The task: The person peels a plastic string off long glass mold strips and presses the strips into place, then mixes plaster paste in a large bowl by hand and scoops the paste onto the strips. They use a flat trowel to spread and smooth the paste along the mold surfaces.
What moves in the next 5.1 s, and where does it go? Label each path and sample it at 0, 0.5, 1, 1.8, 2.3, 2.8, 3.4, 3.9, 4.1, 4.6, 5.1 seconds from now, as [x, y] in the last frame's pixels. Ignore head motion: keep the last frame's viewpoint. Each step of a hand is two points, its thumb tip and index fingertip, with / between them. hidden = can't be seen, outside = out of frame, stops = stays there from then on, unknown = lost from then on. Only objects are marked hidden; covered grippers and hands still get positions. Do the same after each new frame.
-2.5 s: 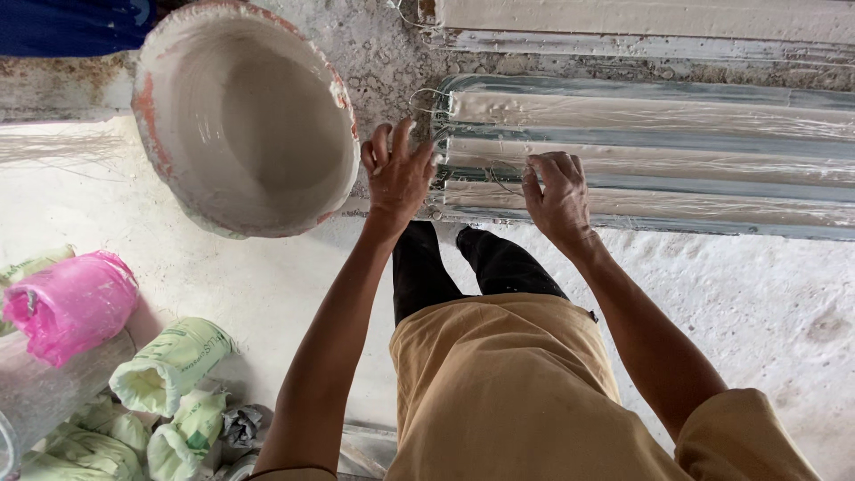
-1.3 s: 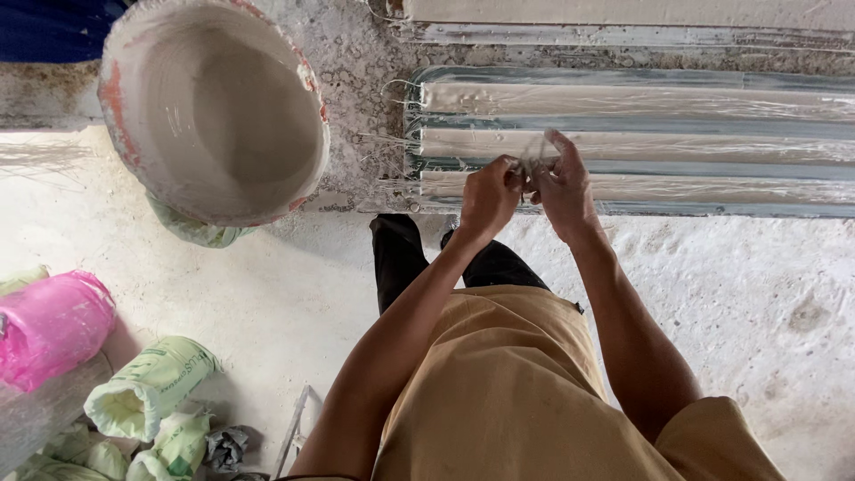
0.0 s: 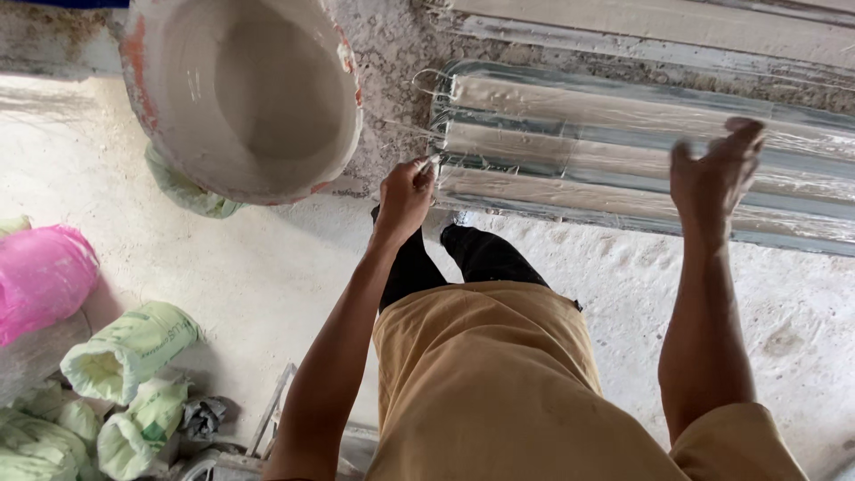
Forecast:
thin white string loop: [430, 160] [426, 143] [407, 135] [442, 135] [434, 134] stops
thin white string loop: [566, 147] [566, 147] [566, 147] [566, 147] [566, 147] hidden hidden [468, 192] [428, 193] [405, 188] [432, 175]
left hand: [432, 169]/[436, 166] [425, 161]/[427, 154] [403, 140]/[402, 136] [448, 142]/[407, 128] [448, 143]/[410, 122] [422, 161]/[394, 146] [477, 222]/[469, 206] [462, 202]/[462, 189] [430, 203]/[434, 201] [407, 193]/[403, 187] [432, 181]/[412, 163]
right hand: [674, 142]/[722, 118] [447, 140]/[450, 145] [434, 145]/[431, 130] [477, 144]/[493, 132] [580, 158]/[580, 161] [631, 160]/[625, 158] [601, 150]/[598, 153] [492, 183]/[491, 185] [448, 194]/[441, 188] [426, 177]/[426, 170] [473, 173]/[482, 179]

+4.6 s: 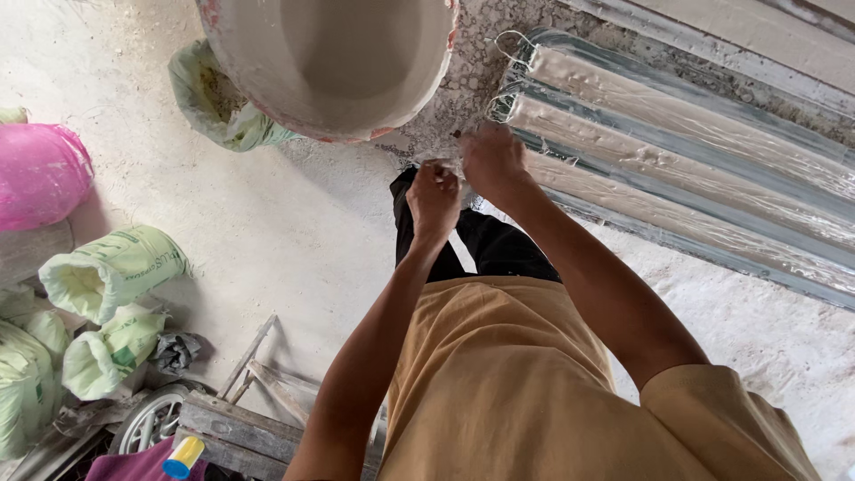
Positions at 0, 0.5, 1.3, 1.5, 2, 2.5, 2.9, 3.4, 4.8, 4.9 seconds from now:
thin white string loop: [452, 163] [481, 156] [482, 149] [482, 148] [478, 145] [480, 151] [480, 151] [480, 151] hidden hidden
left hand: [450, 169]/[447, 162] [479, 162]/[462, 139] [498, 156]/[459, 137] [494, 160]/[459, 137] [456, 163]/[444, 142] [440, 186]/[430, 165] [512, 202]/[504, 169] [549, 178]/[535, 140] [591, 111]/[542, 72] [593, 109]/[546, 68]
right hand: [472, 157]/[473, 149] [520, 162]/[528, 171] [500, 216]/[517, 183] [531, 225]/[554, 192] [470, 179]/[506, 140] [712, 252]/[741, 238] [688, 158]/[693, 164] unknown

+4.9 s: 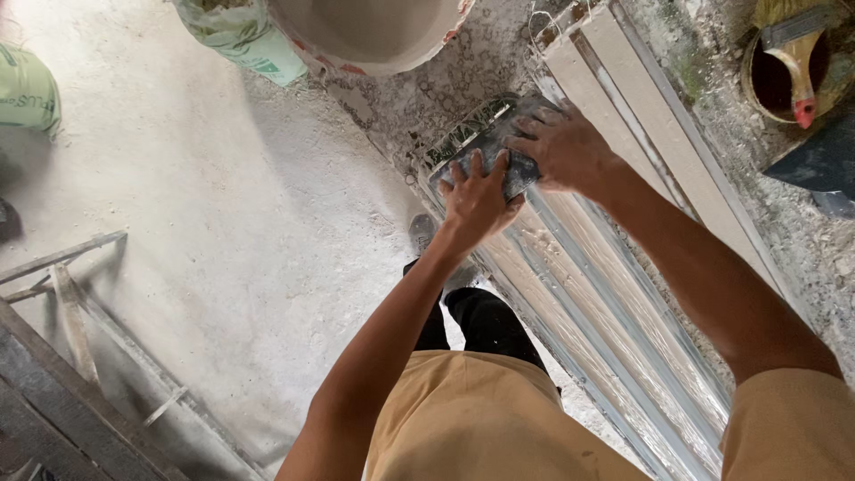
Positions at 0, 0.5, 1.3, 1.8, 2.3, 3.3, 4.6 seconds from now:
dark flat rectangular scraper: [494, 152] [533, 203] [707, 428] outside outside outside outside
left hand: [521, 201]/[504, 153] [552, 227]/[538, 199] [722, 457]/[698, 423] outside outside outside outside
right hand: [531, 181]/[502, 138] [551, 222]/[544, 200] [722, 453]/[720, 434] outside outside outside outside

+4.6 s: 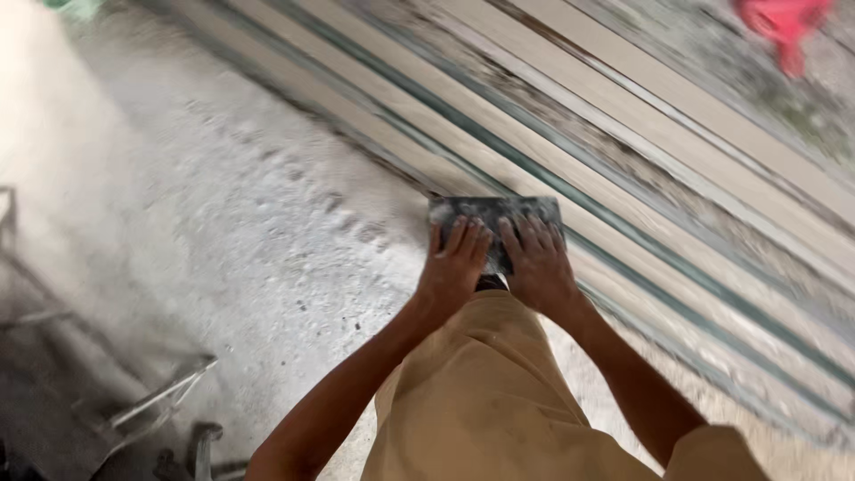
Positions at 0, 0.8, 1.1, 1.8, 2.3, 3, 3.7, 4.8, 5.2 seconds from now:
dark flat rectangular scraper: [496, 230] outside outside outside outside [356, 96] [562, 229] outside [752, 440]
left hand: [481, 265]/[489, 234] [115, 11]/outside outside outside outside [367, 120]/[368, 104] [581, 265]/[559, 235] outside [724, 468]/[756, 453]
right hand: [511, 266]/[504, 220] outside outside outside outside [368, 108]/[366, 82] [592, 253]/[576, 225] outside [752, 475]/[768, 439]

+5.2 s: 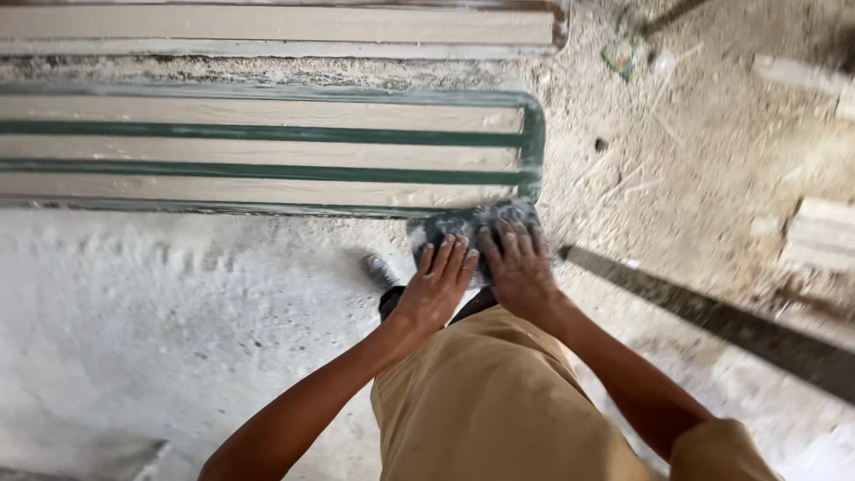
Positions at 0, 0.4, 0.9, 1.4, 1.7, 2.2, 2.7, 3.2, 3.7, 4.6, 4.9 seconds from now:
dark flat rectangular scraper: [474, 238] [446, 231] [453, 241] [186, 246] outside outside outside outside outside outside outside
left hand: [462, 278]/[473, 247] [430, 262]/[447, 234] [427, 247]/[443, 230] [228, 273]/[220, 251] [22, 300]/[26, 272] outside outside outside outside outside outside
right hand: [496, 268]/[491, 228] [466, 262]/[469, 228] [470, 251]/[472, 243] [338, 209]/[349, 169] outside outside outside outside outside outside outside

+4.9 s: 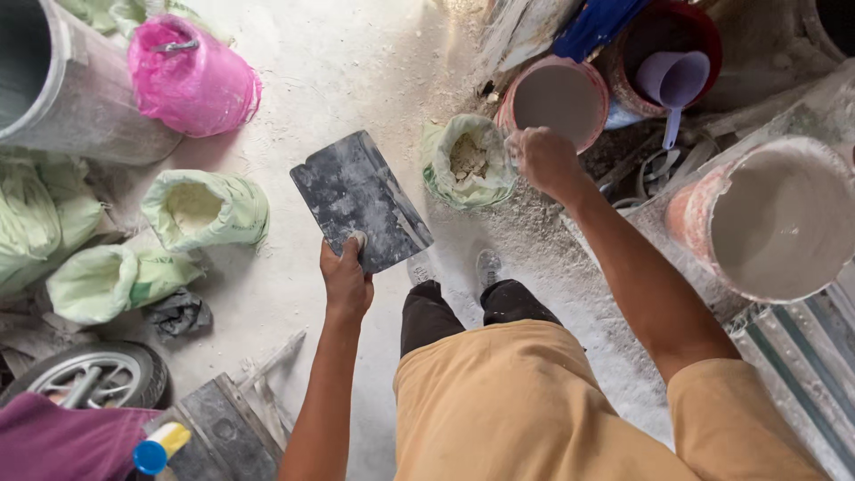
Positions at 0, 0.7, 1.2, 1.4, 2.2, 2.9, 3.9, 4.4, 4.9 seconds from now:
dark flat rectangular scraper: [361, 203] [579, 255] [661, 267] [706, 294] stops
left hand: [355, 236]/[349, 219] [539, 257]/[533, 261] [619, 276]/[584, 285] [652, 267]/[608, 242] [704, 193]/[699, 183] [710, 156]/[714, 139] [738, 182]/[729, 170] [723, 191]/[709, 180] [737, 195]/[721, 181]
right hand: [508, 146]/[515, 148] [780, 281]/[728, 255] [796, 289]/[763, 290] [825, 269]/[814, 258] [674, 252]/[670, 252] [679, 262]/[676, 268] [700, 221]/[701, 227] [709, 220]/[709, 227] [705, 224]/[707, 232]

